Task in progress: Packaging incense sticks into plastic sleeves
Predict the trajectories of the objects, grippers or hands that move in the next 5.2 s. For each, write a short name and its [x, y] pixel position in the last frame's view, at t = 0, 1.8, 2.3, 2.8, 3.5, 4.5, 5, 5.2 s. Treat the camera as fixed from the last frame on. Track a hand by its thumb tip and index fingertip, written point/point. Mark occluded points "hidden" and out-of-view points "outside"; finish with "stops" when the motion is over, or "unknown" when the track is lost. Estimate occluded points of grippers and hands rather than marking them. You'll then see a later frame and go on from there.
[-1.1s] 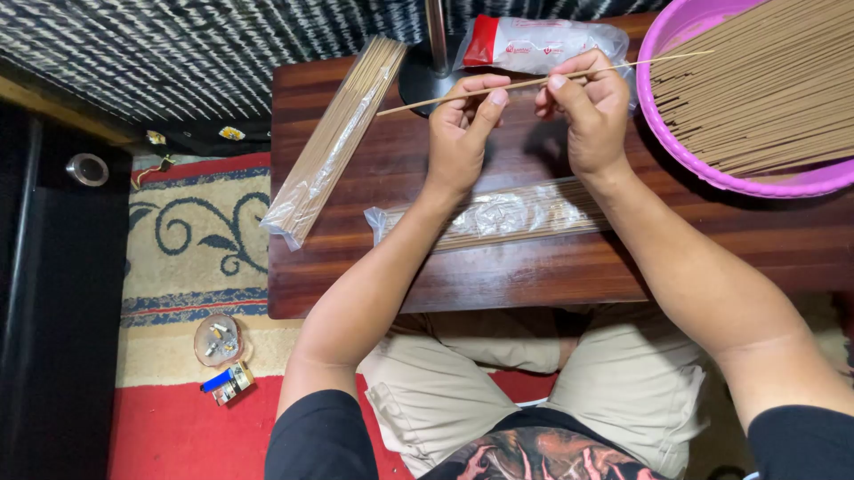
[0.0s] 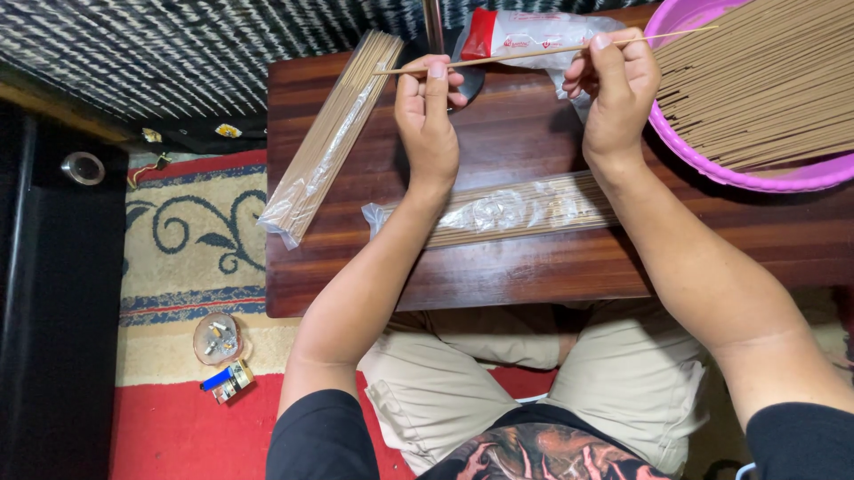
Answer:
thin brown incense stick: [544, 52] hidden hidden [777, 200] [757, 199] [648, 189] [632, 185] [627, 184]
left hand: [437, 68]/[446, 64] [573, 243]/[588, 169] [574, 245]/[590, 171] [575, 240]/[588, 178] [578, 232]/[590, 176] [402, 209]/[403, 179] [364, 248]/[357, 224] [369, 248]/[359, 228]

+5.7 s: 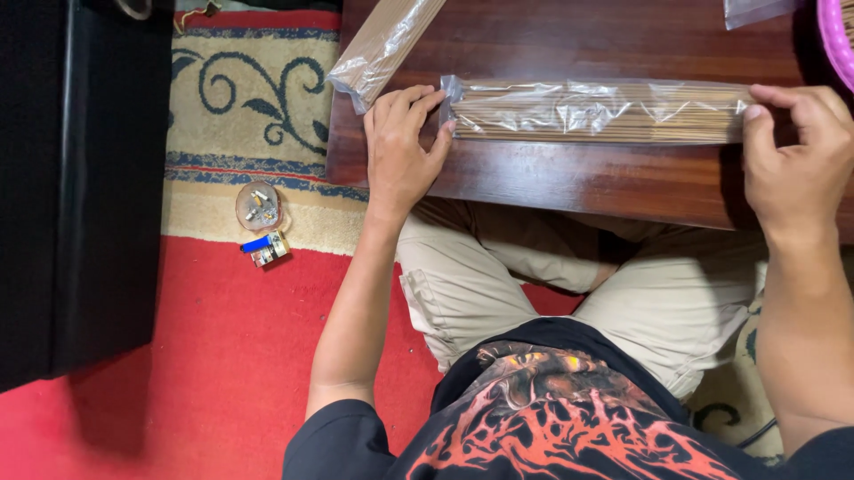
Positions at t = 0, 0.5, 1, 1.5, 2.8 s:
clear plastic sleeve of incense sticks: [596, 112] [586, 108] [584, 109] [581, 107] [576, 109]
left hand: [449, 122]/[443, 94] [448, 122]/[444, 95] [450, 121]/[445, 92] [447, 120]/[446, 93] [492, 143]/[483, 81]
right hand: [762, 103]/[755, 93] [713, 115]/[774, 67] [799, 93]/[843, 47] [758, 103]/[814, 55] [734, 113]/[790, 60]

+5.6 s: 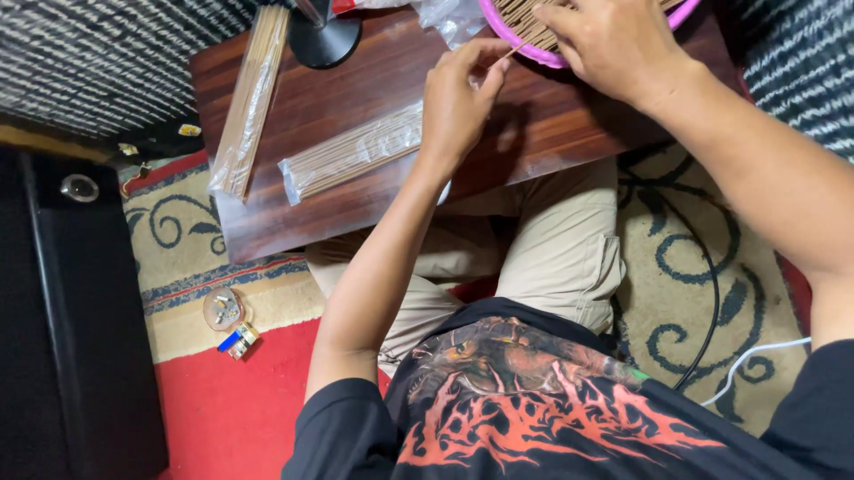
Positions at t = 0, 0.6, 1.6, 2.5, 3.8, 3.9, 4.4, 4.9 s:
thin brown incense stick: [534, 36] [474, 75] [498, 12] outside outside stops
left hand: [506, 62]/[513, 52] [391, 151]/[388, 136] [379, 75]/[376, 65] [378, 31]/[374, 20] [372, 30]/[375, 23] [372, 28]/[375, 23] [378, 30]/[379, 22] [384, 31]/[379, 14]
right hand: [559, 30]/[543, 16] [441, 176]/[435, 165] [397, 66]/[402, 58] [397, 23]/[407, 15] [402, 24]/[411, 6] [403, 25]/[412, 7] [398, 25]/[407, 20] [409, 18]/[417, 13]

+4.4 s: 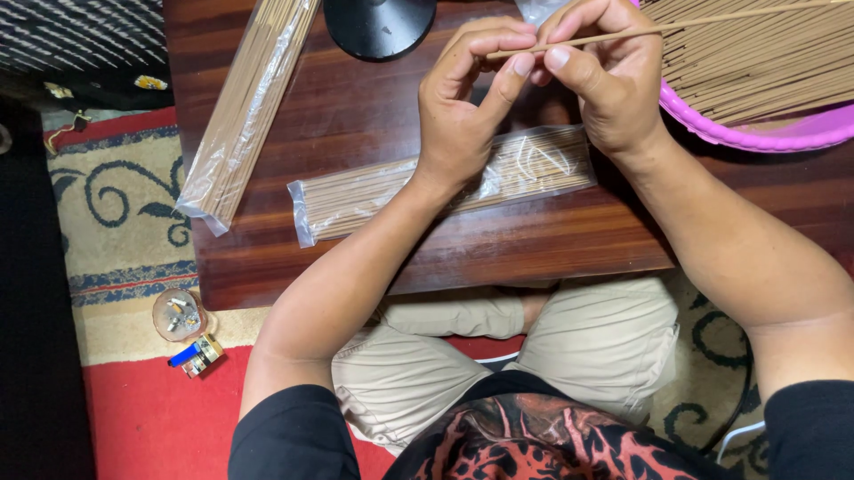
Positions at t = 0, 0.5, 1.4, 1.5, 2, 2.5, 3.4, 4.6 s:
thin brown incense stick: [678, 25] [677, 24] [651, 33] [649, 34] [639, 33] [628, 34] [595, 34] [577, 37]
right hand: [545, 50]/[556, 42] [565, 42]/[575, 34] [557, 47]/[570, 37] [552, 49]/[564, 42] [567, 42]/[577, 31] [555, 47]/[565, 33] [573, 42]/[568, 35] [579, 39]/[557, 53]

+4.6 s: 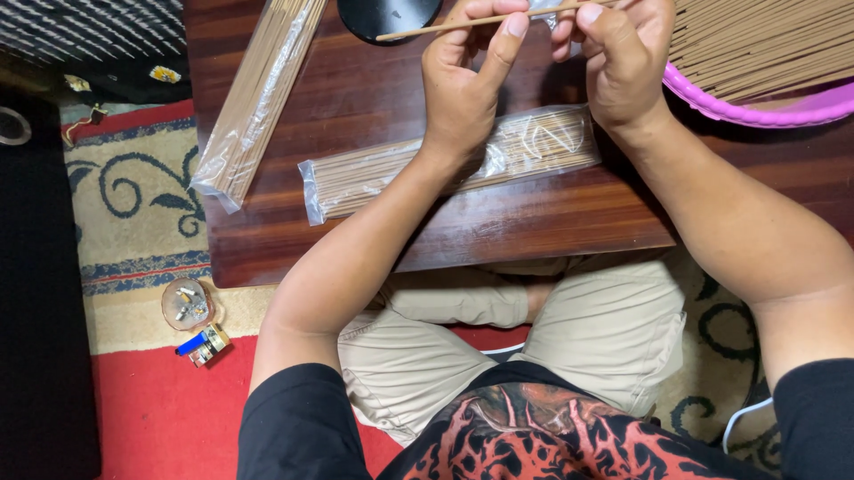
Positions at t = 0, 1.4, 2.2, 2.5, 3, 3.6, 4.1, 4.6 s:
thin brown incense stick: [580, 5] [528, 27] [516, 24] [518, 14] [534, 13] [546, 11] [563, 12] [583, 12]
left hand: [517, 21]/[521, 12] [536, 30]/[542, 18] [537, 29]/[532, 4] [519, 16]/[517, 16] [512, 17]/[513, 19] [512, 15]/[512, 21] [514, 20]/[510, 9] [524, 26]/[520, 13]
right hand: [583, 9]/[561, 26] [570, 15]/[564, 14] [570, 1]/[564, 8] outside/[558, 11] outside/[561, 21] [561, 7]/[559, 22] [559, 9]/[563, 20] [551, 13]/[557, 16]

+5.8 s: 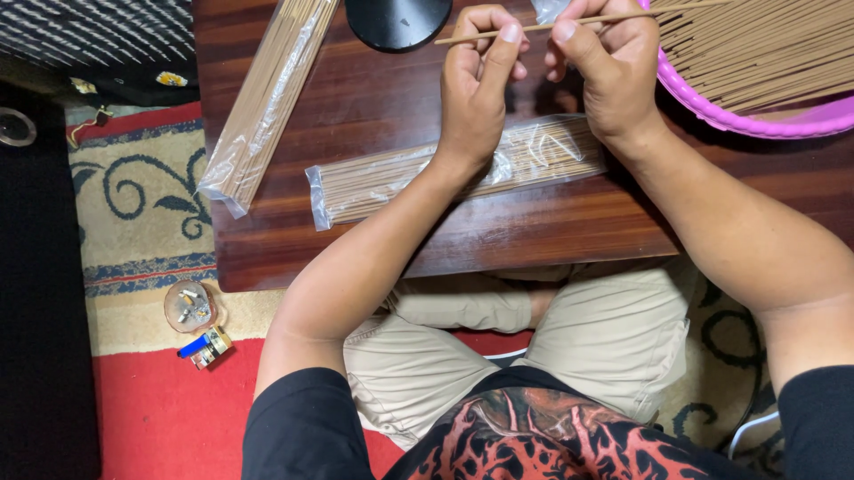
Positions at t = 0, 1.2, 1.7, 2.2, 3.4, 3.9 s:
thin brown incense stick: [634, 15] [684, 13] [707, 3] [715, 21] [715, 16] [711, 15]
left hand: [511, 31]/[514, 32] [520, 32]/[519, 20] [525, 33]/[524, 24] [537, 33]/[538, 27] stops

